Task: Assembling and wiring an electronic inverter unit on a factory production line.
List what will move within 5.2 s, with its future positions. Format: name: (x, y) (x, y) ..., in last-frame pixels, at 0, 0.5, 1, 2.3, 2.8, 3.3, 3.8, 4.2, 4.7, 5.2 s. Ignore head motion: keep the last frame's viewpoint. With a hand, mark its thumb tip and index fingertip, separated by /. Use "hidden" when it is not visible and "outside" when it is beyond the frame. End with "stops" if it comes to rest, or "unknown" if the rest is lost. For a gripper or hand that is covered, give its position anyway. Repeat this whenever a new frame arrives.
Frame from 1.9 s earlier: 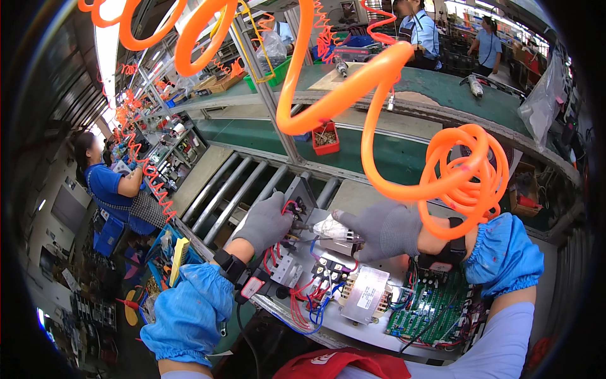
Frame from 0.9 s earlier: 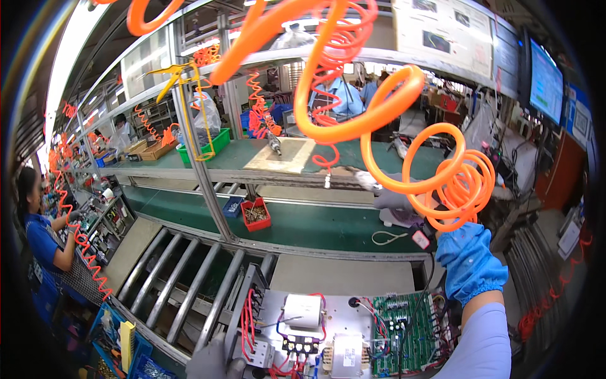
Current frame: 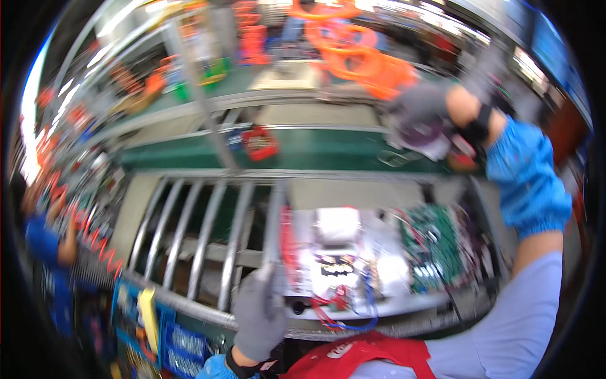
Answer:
inverter chassis with green circuit board: (374, 261) (374, 254) (338, 249) (394, 263) stops
orange and black cutting pliers: hidden (494, 293) (465, 283) (461, 307) (462, 296) (444, 253) (433, 241) (455, 258) (444, 269) (432, 286)
white cable tie tail: hidden (410, 206) (410, 206) (410, 206) (410, 206) (431, 199) (432, 202) hidden hidden hidden
left hand: (279, 295)/(270, 267) (273, 294)/(270, 268) (248, 282)/(235, 264) (467, 277)/(464, 279) (462, 278)/(452, 280) (420, 209)/(421, 212) (421, 213)/(421, 217) (419, 254)/(419, 253) (427, 250)/(426, 251) (381, 221)/(390, 215)
right hand: (403, 129)/(388, 114) (533, 242)/(532, 225) (451, 292)/(470, 286) (455, 330)/(477, 304) (459, 320)/(472, 296) (451, 281)/(458, 246) (442, 262)/(446, 232) (462, 284)/(471, 253) (447, 295)/(460, 266) (441, 313)/(451, 277)

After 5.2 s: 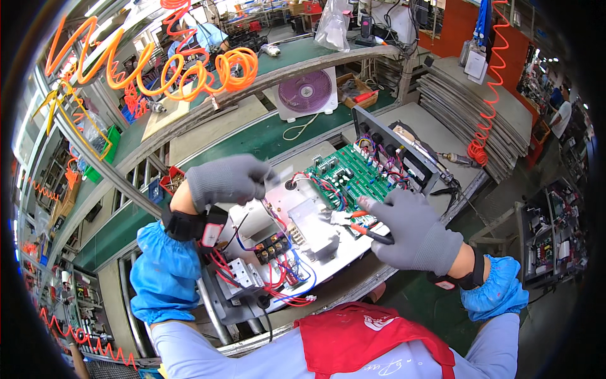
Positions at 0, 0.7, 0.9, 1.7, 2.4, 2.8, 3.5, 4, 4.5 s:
orange and black cutting pliers: (355, 222) (325, 243) (324, 242) (400, 266) (393, 294) (364, 298) (348, 208) hidden hidden
left hand: (265, 195)/(276, 185) (296, 232)/(301, 235) (296, 231)/(299, 235) (154, 331)/(152, 329) (377, 247)/(378, 234) (331, 187)/(321, 176) (349, 182)/(337, 173) (344, 183)/(334, 172) (342, 192)/(332, 180)
right hand: (381, 240)/(366, 204) (356, 263)/(340, 228) (352, 266)/(337, 233) (403, 291)/(392, 271) (419, 301)/(412, 289) (406, 300)/(400, 294) (385, 235)/(373, 238) (392, 224)/(380, 233) (395, 220)/(390, 237)

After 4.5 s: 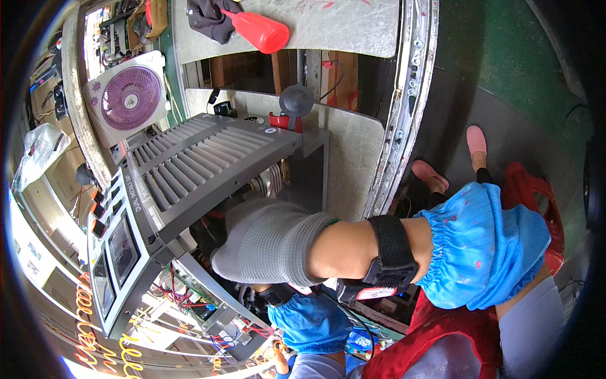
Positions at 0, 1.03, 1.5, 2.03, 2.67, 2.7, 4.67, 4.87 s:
inverter chassis with green circuit board: (194, 218) (194, 218) (194, 218) (194, 218) (194, 218) (194, 218) (240, 257) (241, 258)
orange and black cutting pliers: hidden (228, 216) (372, 20) (361, 9) outside stops
red squeeze bottle: (259, 31) (259, 31) (259, 31) (268, 1) (72, 315) (96, 338) (190, 321) (190, 321)
left hand: (204, 197)/(193, 187) (231, 217)/(215, 206) (294, 245)/(295, 228) (300, 357)/(294, 356) (226, 331)/(216, 325) (227, 323)/(212, 321) (230, 334)/(219, 326) (230, 333)/(219, 326)
right hand: (223, 255)/(258, 265) (260, 237)/(272, 226) (403, 50)/(398, 13) (291, 11)/outside (81, 345)/(54, 306) (105, 361)/(75, 331) (195, 323)/(183, 311) (196, 324)/(185, 311)

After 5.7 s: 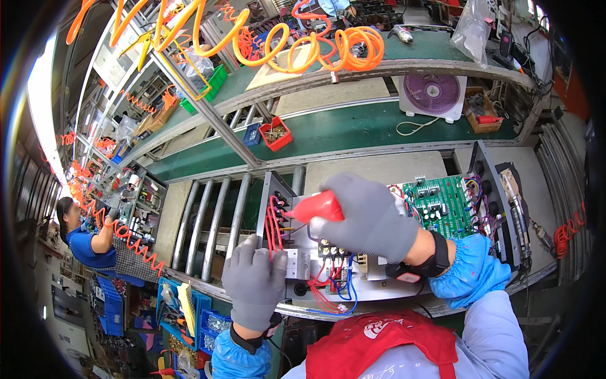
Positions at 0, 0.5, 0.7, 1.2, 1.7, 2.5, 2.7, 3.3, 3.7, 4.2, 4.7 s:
inverter chassis with green circuit board: (379, 248) (380, 243) (379, 245) (383, 233) (381, 233) (379, 235) (379, 234) (379, 232) (380, 231) (388, 234) (393, 228)
red squeeze bottle: (318, 208) (357, 183) (359, 190) (391, 188) (408, 315) (399, 298) (399, 295) (393, 292) (394, 293) (463, 320) (462, 314)
left hand: (282, 255)/(266, 255) (305, 250)/(271, 218) (315, 250)/(279, 216) (321, 247)/(296, 212) (277, 244)/(265, 225) (266, 242)/(257, 232) (264, 242)/(257, 232) (263, 242)/(256, 233) (267, 241)/(258, 232) (267, 238)/(257, 229) (272, 237)/(260, 226)
right hand: (320, 220)/(329, 193) (360, 194)/(372, 169) (366, 199)/(375, 176) (404, 200)/(411, 168) (407, 326)/(426, 306) (397, 308)/(414, 285) (398, 303)/(412, 283) (390, 304)/(408, 282) (390, 303)/(409, 282) (455, 331)/(479, 321) (456, 323)/(478, 315)

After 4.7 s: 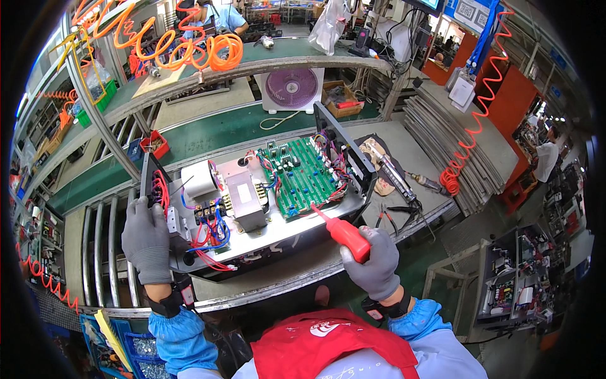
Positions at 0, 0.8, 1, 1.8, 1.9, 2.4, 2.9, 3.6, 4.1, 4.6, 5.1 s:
red squeeze bottle: (347, 237) (379, 226) (376, 217) (372, 215) (372, 216) (375, 226) (368, 220) (367, 220) (361, 255) (345, 241) (343, 241)
right hand: (347, 249)/(363, 231) (374, 239)/(396, 226) (375, 229)/(392, 216) (370, 224)/(385, 212) (371, 225)/(386, 213) (374, 236)/(392, 225) (365, 231)/(381, 219) (366, 230)/(379, 219) (360, 264)/(375, 250) (341, 248)/(353, 236) (339, 248)/(349, 238)

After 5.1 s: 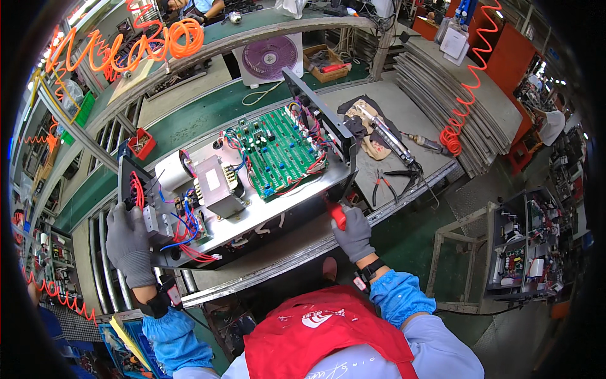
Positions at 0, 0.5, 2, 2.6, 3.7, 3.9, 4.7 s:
inverter chassis with green circuit board: (237, 182) (234, 180) (230, 188) (243, 168) (232, 152) (224, 161) (215, 169)
red squeeze bottle: (337, 214) (316, 237) (334, 239) (358, 141) (340, 111) (330, 114) (327, 107)
left hand: (133, 210)/(122, 205) (136, 207)/(122, 204) (125, 216)/(112, 209) (132, 262)/(121, 234) (171, 231)/(161, 227) (164, 248)/(155, 236) (156, 251)/(151, 241)
right hand: (334, 221)/(343, 210) (322, 238)/(329, 231) (340, 240)/(341, 234) (368, 149)/(365, 151) (344, 116)/(352, 109) (333, 119)/(340, 111) (327, 113)/(336, 103)

